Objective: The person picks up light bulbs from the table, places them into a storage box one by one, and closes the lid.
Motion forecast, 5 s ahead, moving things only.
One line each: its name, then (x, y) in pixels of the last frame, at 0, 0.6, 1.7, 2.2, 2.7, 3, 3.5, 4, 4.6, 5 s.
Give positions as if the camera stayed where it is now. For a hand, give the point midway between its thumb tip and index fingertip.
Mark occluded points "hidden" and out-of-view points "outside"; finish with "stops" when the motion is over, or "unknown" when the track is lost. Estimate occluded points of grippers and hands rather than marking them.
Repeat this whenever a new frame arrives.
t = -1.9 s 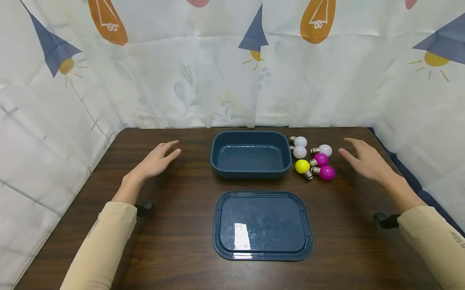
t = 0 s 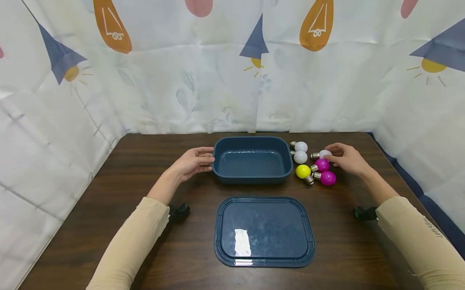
white light bulb: (323, 155) (328, 152) (330, 149) (325, 148) (321, 149) (320, 147) (316, 146) (309, 143) (296, 143) (288, 145)
right hand: (320, 153) (325, 149) (327, 146) (323, 146) (319, 146) (318, 146) (313, 146) (306, 142) (293, 143) (285, 144)

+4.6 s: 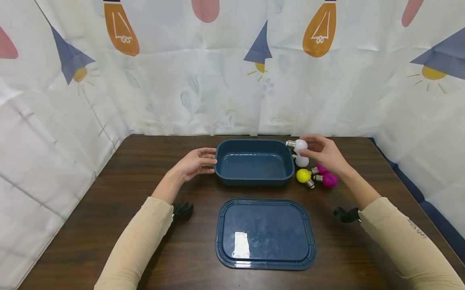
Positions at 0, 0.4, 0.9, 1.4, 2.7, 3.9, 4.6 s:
white light bulb: (299, 146) (291, 148) (283, 151) (276, 154) (262, 152) (255, 154) (245, 156)
right hand: (295, 146) (287, 147) (278, 151) (269, 154) (255, 152) (247, 153) (237, 155)

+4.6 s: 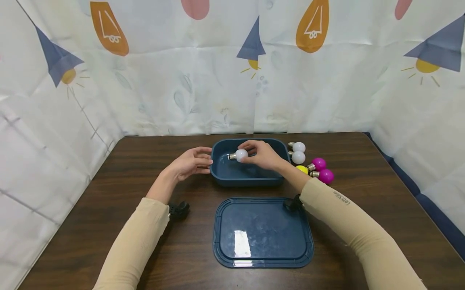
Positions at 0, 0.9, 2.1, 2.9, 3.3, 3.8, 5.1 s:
white light bulb: (240, 155) (238, 157) (236, 159) (227, 172) stops
right hand: (233, 155) (228, 154) (228, 155) (234, 156) (243, 153) (254, 146) (297, 144)

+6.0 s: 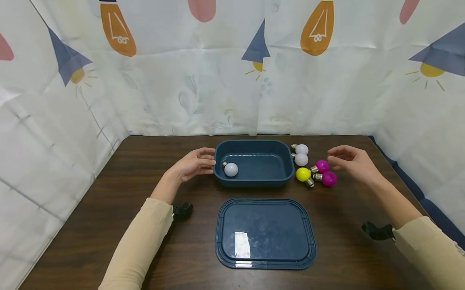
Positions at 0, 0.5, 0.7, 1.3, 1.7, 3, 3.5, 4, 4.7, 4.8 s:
magenta light bulb: (328, 179) (328, 179) (328, 179) (327, 178) (327, 179) (327, 179) (331, 177) (330, 175) (328, 170) (327, 169)
right hand: (324, 156) (330, 162) (330, 164) (325, 172) (323, 175) (323, 177) (327, 174) (328, 173) (325, 167) (324, 165)

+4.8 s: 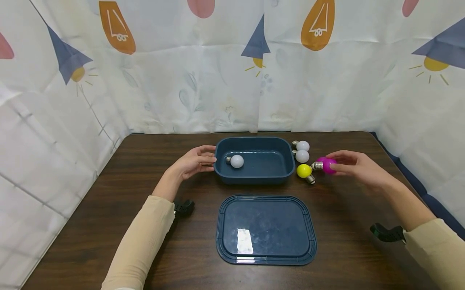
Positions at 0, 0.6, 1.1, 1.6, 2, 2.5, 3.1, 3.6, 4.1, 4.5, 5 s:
magenta light bulb: (328, 166) (322, 162) (314, 157) (304, 150) (299, 147) (292, 146) (281, 149) (272, 150) (264, 150) (259, 149) (255, 149)
right hand: (325, 162) (320, 157) (312, 153) (301, 147) (297, 143) (289, 142) (277, 145) (266, 148) (258, 146) (253, 146) (250, 145)

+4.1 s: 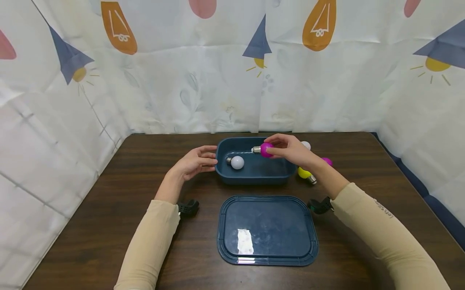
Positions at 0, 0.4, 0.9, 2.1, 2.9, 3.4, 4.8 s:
magenta light bulb: (265, 150) (260, 149) (256, 149) (246, 150) (243, 154) stops
right hand: (259, 147) (254, 146) (251, 146) (241, 148) (237, 152) (238, 152) (258, 141)

